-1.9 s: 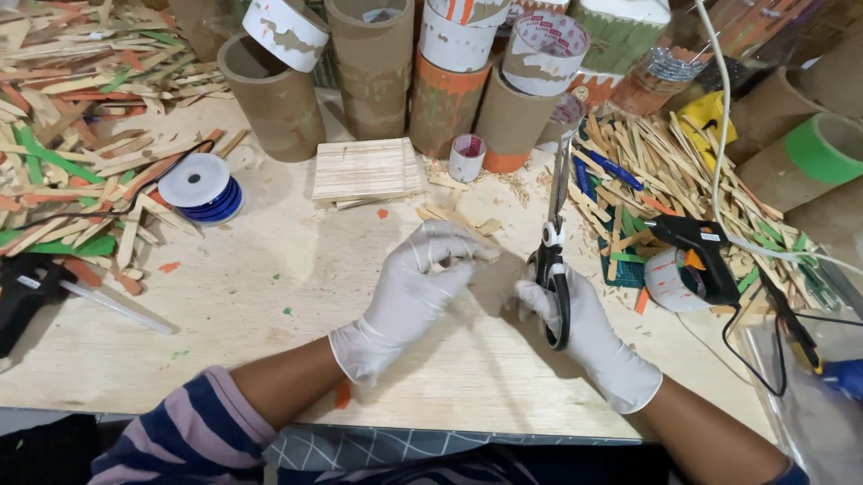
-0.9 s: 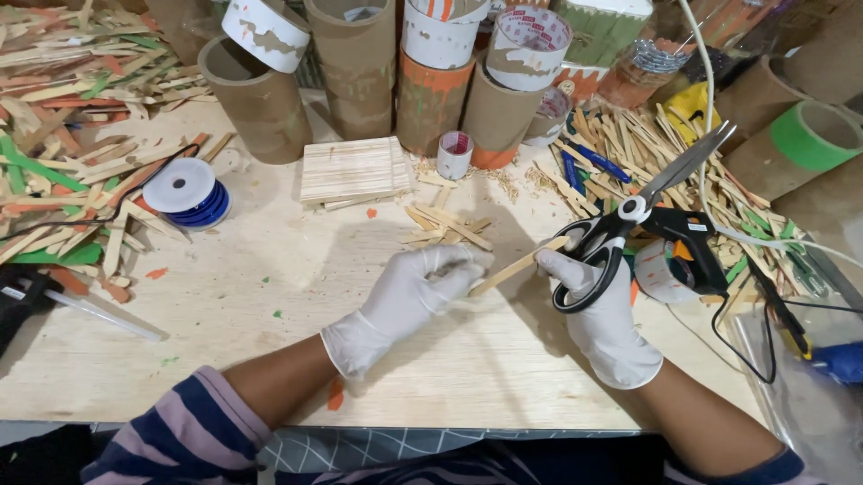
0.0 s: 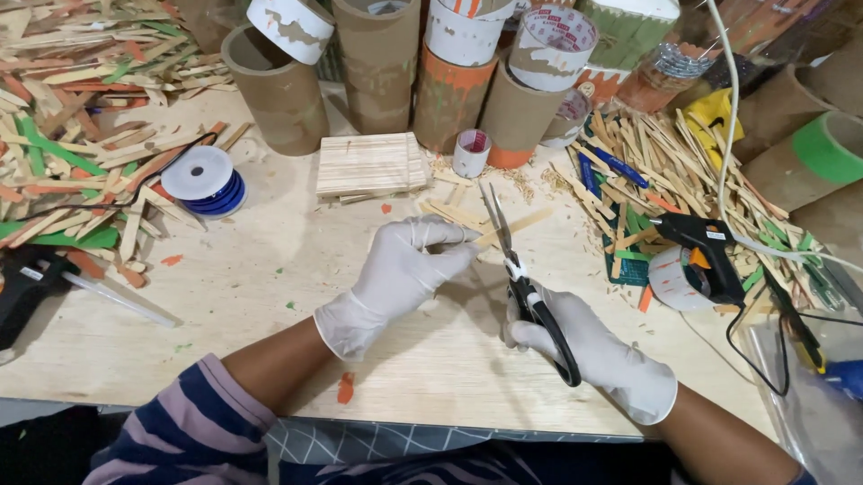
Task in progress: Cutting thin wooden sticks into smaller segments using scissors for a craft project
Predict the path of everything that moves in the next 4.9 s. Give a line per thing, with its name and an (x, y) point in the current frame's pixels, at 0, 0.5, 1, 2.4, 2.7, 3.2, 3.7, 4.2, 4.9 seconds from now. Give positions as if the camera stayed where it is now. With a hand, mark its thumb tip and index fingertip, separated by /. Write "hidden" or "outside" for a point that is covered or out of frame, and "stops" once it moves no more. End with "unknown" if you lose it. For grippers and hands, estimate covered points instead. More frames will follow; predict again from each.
thin wooden stick: (502, 232) (493, 235) (492, 243) (488, 247) (490, 245) (489, 245) (489, 252) (483, 253) (455, 276)
left hand: (478, 254)/(477, 239) (477, 249)/(477, 238) (474, 264)/(475, 243) (479, 266)/(478, 247) (480, 263)/(478, 247) (478, 264)/(480, 257) (478, 265)/(480, 274) (482, 267)/(481, 257) (475, 267)/(475, 258)
right hand: (504, 334)/(509, 332) (496, 333)/(512, 332) (497, 344)/(510, 323) (507, 339)/(519, 336) (500, 338)/(518, 335) (507, 327)/(512, 318) (513, 345)/(509, 325) (506, 317)/(515, 332) (504, 301)/(520, 331)

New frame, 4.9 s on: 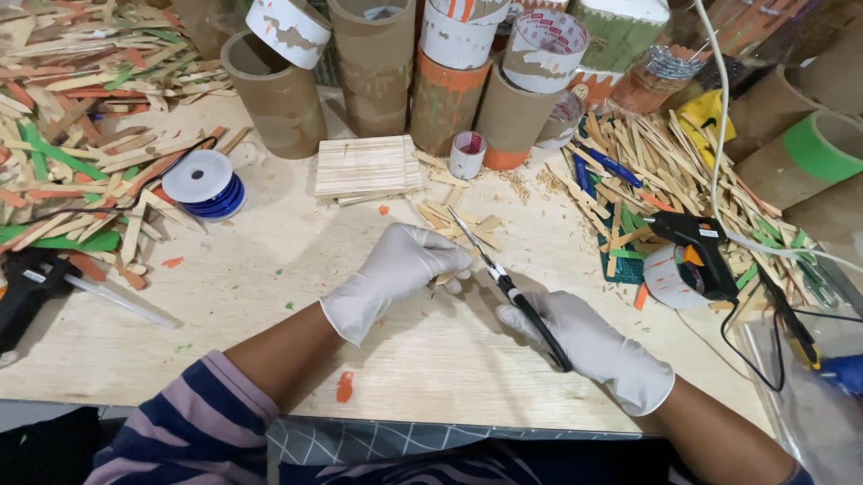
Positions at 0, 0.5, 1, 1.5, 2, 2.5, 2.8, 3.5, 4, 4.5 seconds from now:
black and white scissors: (498, 275) (535, 234) (548, 218) (549, 217) (555, 216) (555, 216) (573, 220) (562, 232) (532, 255) (533, 261)
thin wooden stick: (452, 275) (451, 247) (451, 247) (451, 247) (451, 247) hidden hidden hidden hidden hidden
left hand: (471, 265)/(471, 256) (446, 230)/(446, 215) (430, 168)/(433, 164) (435, 147)/(427, 153) (452, 194)/(444, 185) (463, 234)/(457, 215) (475, 206)/(472, 195) (514, 202)/(518, 208) (515, 235)/(515, 226) (519, 243)/(519, 237)
right hand: (500, 298)/(516, 328) (520, 264)/(557, 270) (533, 247)/(566, 257) (533, 248)/(565, 252) (533, 246)/(566, 251) (532, 246)/(564, 250) (538, 251)/(557, 246) (528, 264)/(547, 263) (510, 298)/(515, 296) (517, 303)/(521, 295)

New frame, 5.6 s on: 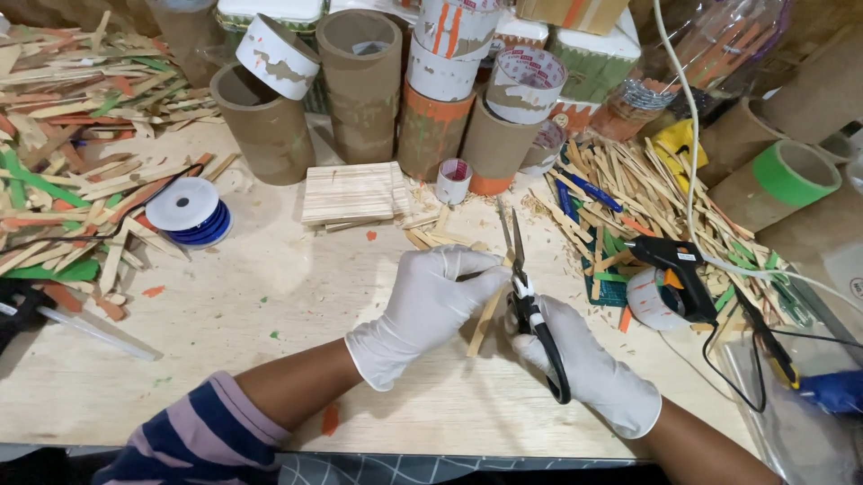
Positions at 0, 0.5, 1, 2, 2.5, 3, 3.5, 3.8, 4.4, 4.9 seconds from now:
black and white scissors: (523, 292) (526, 296) (538, 270) (521, 296) (523, 294) (528, 295) (556, 254) (593, 261) (537, 280) (572, 247)
thin wooden stick: (491, 304) (496, 310) (489, 248) (486, 306) (492, 310) (498, 316) (498, 268) (507, 274) (483, 292) (493, 254)
left hand: (505, 275)/(508, 272) (509, 275)/(509, 277) (491, 245)/(497, 251) (504, 271)/(497, 284) (504, 275)/(501, 277) (509, 275)/(474, 303) (490, 238)/(476, 204) (488, 258)/(477, 245) (480, 278)/(485, 261) (498, 261)/(499, 247)
right hand: (522, 341)/(516, 339) (526, 343)/(523, 338) (511, 309)/(518, 323) (520, 345)/(503, 337) (520, 344)/(508, 338) (520, 346)/(528, 346) (511, 295)/(520, 291) (527, 287)/(543, 278) (502, 321)/(514, 309) (518, 285)/(525, 279)

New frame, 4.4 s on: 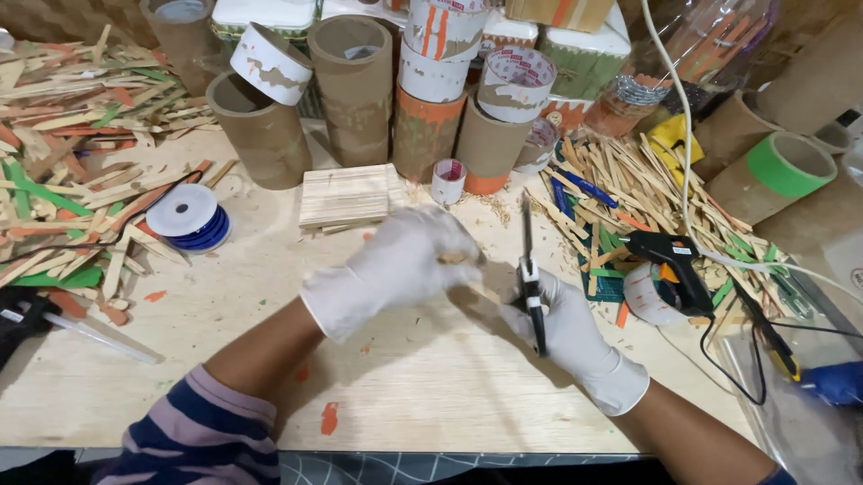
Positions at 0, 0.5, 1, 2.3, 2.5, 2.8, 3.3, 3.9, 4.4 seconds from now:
black and white scissors: (530, 275) (562, 241) (523, 268) (527, 281) (528, 279) (529, 279) (547, 261) (519, 291) (517, 291)
thin wooden stick: (475, 287) (484, 250) (482, 260) (492, 285) (492, 285) (494, 292) (489, 244) (490, 268) (486, 297)
left hand: (470, 273)/(476, 256) (488, 257)/(490, 243) (486, 255)/(486, 217) (503, 273)/(500, 247) (501, 274)/(497, 251) (508, 283)/(504, 258) (492, 261)/(498, 240) (498, 264)/(497, 257) (504, 273)/(499, 266)
right hand: (496, 316)/(507, 304) (510, 279)/(518, 274) (490, 314)/(494, 312) (509, 324)/(522, 322) (515, 329)/(519, 319) (513, 332)/(508, 316) (531, 310)/(515, 305) (515, 348)/(499, 333) (508, 346)/(500, 332)

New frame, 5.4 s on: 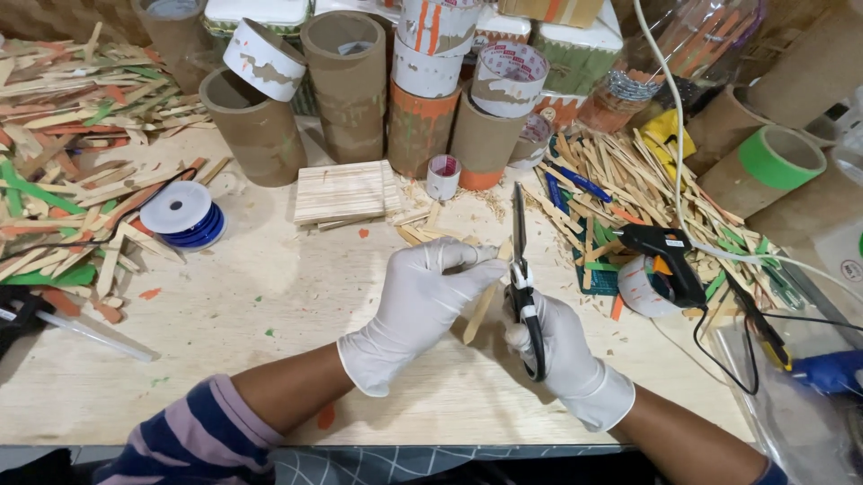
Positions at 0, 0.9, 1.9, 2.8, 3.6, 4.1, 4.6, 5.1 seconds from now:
black and white scissors: (522, 279) (611, 241) (502, 278) (500, 278) (500, 281) (501, 282) (481, 293) (481, 295)
thin wooden stick: (487, 292) (522, 284) (460, 244) (460, 251) (460, 258) (461, 255) (450, 266) (448, 275)
left hand: (504, 271)/(495, 255) (492, 268)/(504, 257) (464, 251)/(471, 227) (474, 257)/(475, 243) (476, 257)/(478, 248) (478, 256)/(479, 248) (451, 273)/(448, 265) (452, 276)/(451, 271)
right hand: (501, 323)/(511, 324) (524, 267)/(541, 272) (482, 330)/(485, 328) (481, 332)/(494, 322) (487, 336)/(506, 325) (490, 326)/(507, 325) (479, 324)/(492, 345) (483, 318)/(496, 342)

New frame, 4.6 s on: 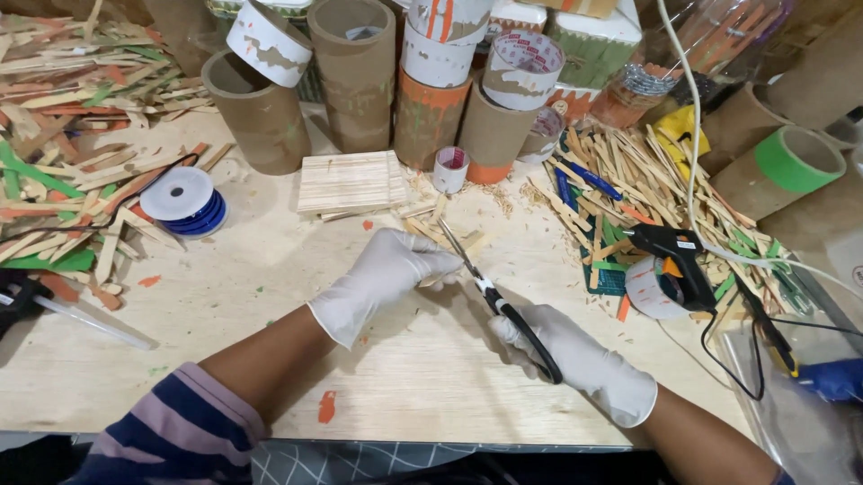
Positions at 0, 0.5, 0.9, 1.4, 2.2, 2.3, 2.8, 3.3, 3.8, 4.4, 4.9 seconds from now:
black and white scissors: (485, 288) (485, 290) (485, 290) (520, 245) (515, 231) (512, 235) (540, 239) stops
thin wooden stick: (454, 260) (452, 269) (435, 273) hidden hidden hidden hidden hidden hidden hidden hidden
small pile of cut stick pieces: (436, 226) (436, 226) (436, 226) (436, 226) (436, 226) (436, 226) (436, 226) (436, 226) (430, 250) (429, 238) (437, 235)
left hand: (456, 267)/(452, 259) (456, 270)/(455, 264) (452, 264)/(450, 259) (430, 216)/(431, 209) (402, 155)/(406, 136) (391, 170)/(393, 144) (381, 201)/(374, 161) (403, 230)/(406, 212) (430, 274)/(432, 246) (424, 244)/(421, 230) (437, 251)/(434, 237)
right hand: (483, 320)/(495, 342) (487, 314)/(500, 338) (488, 324)/(504, 345) (501, 282)/(532, 287) (525, 270)/(548, 251) (526, 273)/(550, 252) (552, 268)/(580, 267) stops

